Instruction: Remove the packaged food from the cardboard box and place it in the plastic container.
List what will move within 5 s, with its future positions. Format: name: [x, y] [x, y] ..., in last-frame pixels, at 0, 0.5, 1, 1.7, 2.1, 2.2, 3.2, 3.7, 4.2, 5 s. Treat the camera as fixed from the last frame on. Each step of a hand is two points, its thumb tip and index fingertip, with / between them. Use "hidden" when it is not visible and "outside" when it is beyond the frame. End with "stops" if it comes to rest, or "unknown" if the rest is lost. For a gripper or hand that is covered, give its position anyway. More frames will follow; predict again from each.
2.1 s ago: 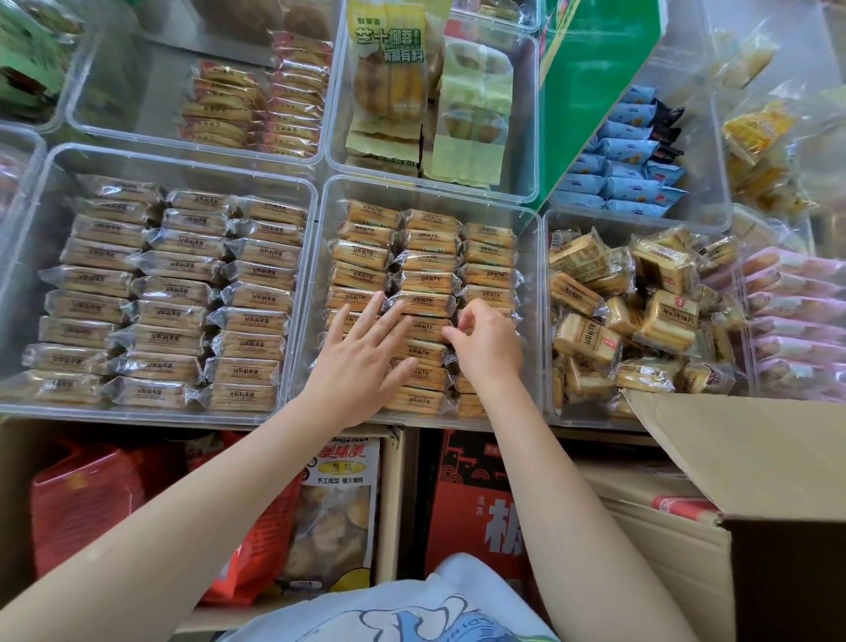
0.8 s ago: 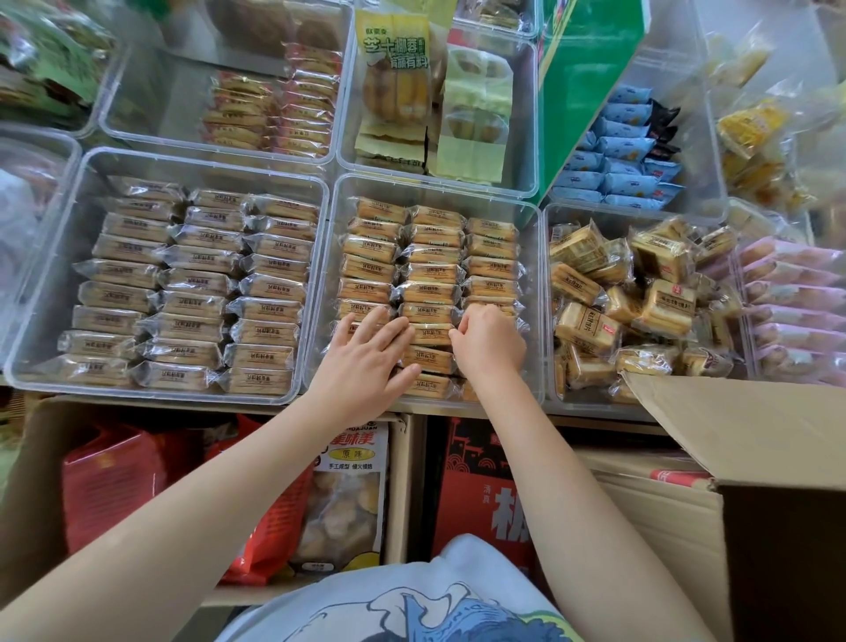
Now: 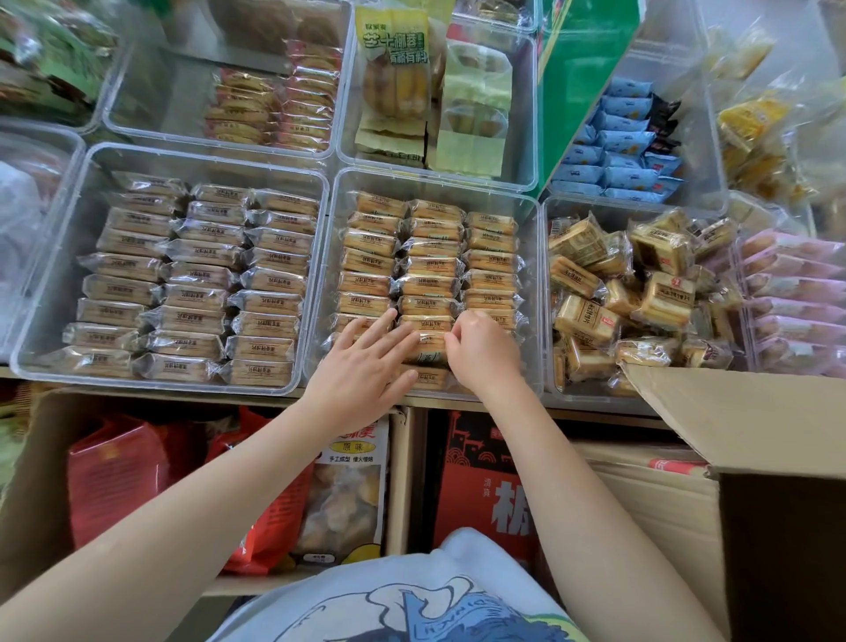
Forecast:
left hand: [417, 369]/[417, 328] [413, 389]/[410, 346] [416, 388]/[418, 337] [459, 300]/[440, 255] [465, 313]/[448, 267] [467, 310]/[450, 265] [402, 245]/[382, 203] [363, 244]/[357, 224] [369, 220]/[358, 186] [365, 216]/[353, 190]
right hand: [451, 325]/[457, 334] [439, 367]/[451, 367] [453, 344]/[458, 353] [515, 305]/[506, 300] [489, 301]/[490, 266] [482, 303]/[484, 267] [423, 246]/[448, 207] [407, 199]/[412, 203] [416, 196]/[408, 203] [392, 211]/[401, 210]

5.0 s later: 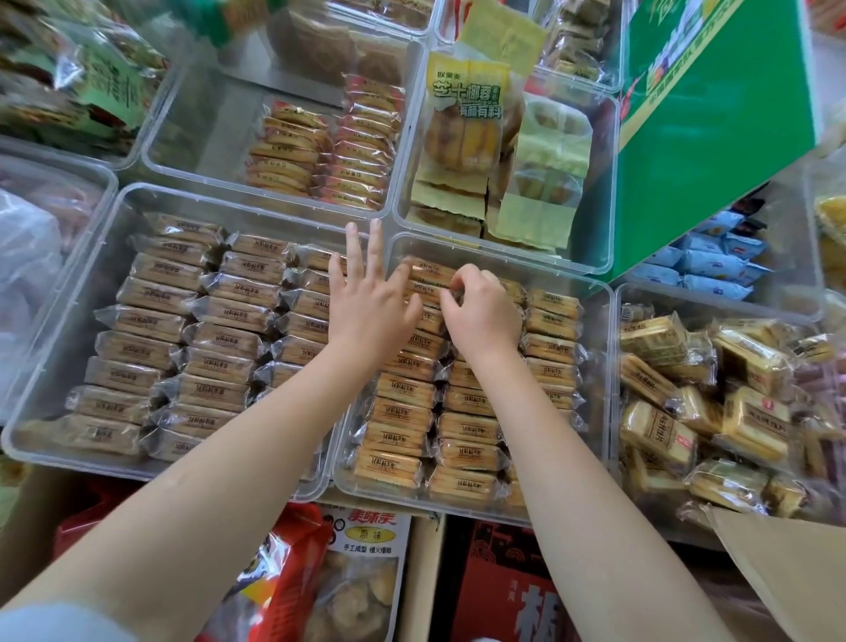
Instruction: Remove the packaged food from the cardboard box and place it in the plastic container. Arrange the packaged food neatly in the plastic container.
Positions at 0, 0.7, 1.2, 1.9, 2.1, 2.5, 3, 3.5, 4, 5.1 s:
left hand: [416, 288]/[404, 253] [409, 316]/[402, 268] [412, 317]/[406, 276] [401, 336]/[394, 294] [403, 337]/[397, 301] [402, 338]/[396, 302] [396, 341]/[396, 308] [395, 346]/[396, 331] [410, 318]/[402, 277] [391, 384]/[390, 345]
right hand: [446, 284]/[456, 283] [450, 286]/[448, 294] [457, 283]/[461, 285] [448, 313]/[443, 312] [449, 310]/[444, 312] [444, 344]/[451, 338] [463, 335]/[457, 335] [432, 319]/[442, 291] [429, 322]/[461, 280] [436, 371]/[446, 364]

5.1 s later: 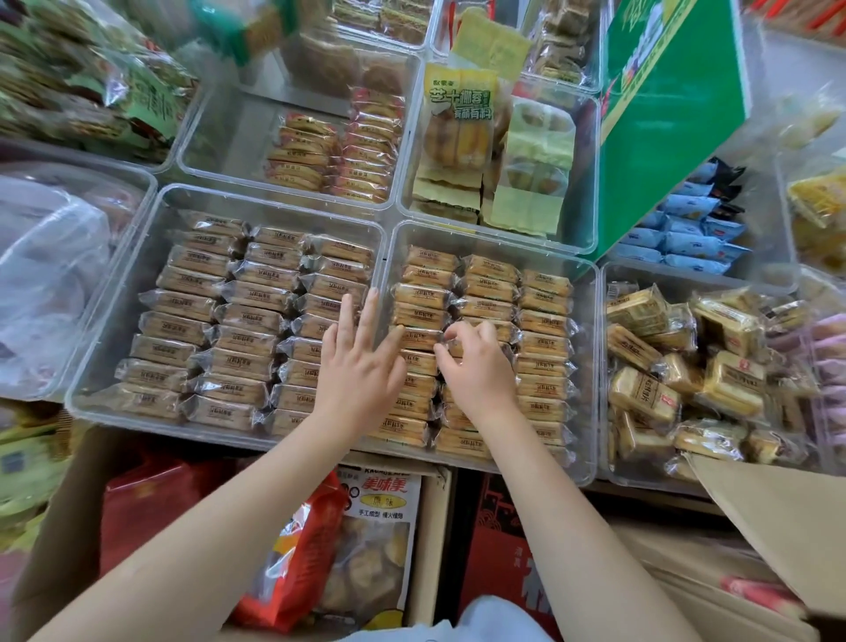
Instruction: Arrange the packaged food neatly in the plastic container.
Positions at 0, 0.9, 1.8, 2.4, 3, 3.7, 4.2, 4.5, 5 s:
left hand: [399, 352]/[397, 321] [403, 365]/[397, 325] [401, 382]/[395, 351] [400, 381]/[395, 342] [401, 378]/[396, 342] [398, 396]/[395, 377] [393, 432]/[397, 418] [400, 444]/[398, 432] [397, 411]/[378, 415]
right hand: [439, 342]/[448, 336] [438, 335]/[436, 348] [432, 354]/[440, 352] [438, 351]/[436, 359] [434, 356]/[439, 342] [421, 373]/[434, 367] [410, 411]/[427, 405] [404, 427]/[431, 404] [406, 425]/[434, 380]

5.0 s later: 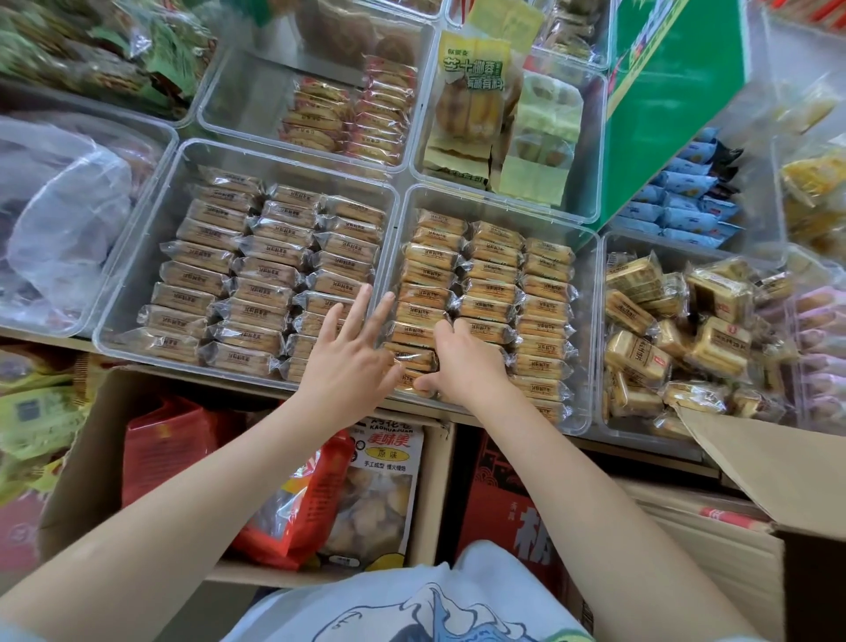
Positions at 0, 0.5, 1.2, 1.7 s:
left hand: [407, 361]/[387, 367] [458, 295]/[447, 252] [459, 260]/[443, 222] [464, 265]/[438, 224]
right hand: [414, 377]/[441, 337] [489, 315]/[497, 284] [482, 271]/[500, 236] [477, 274]/[499, 241]

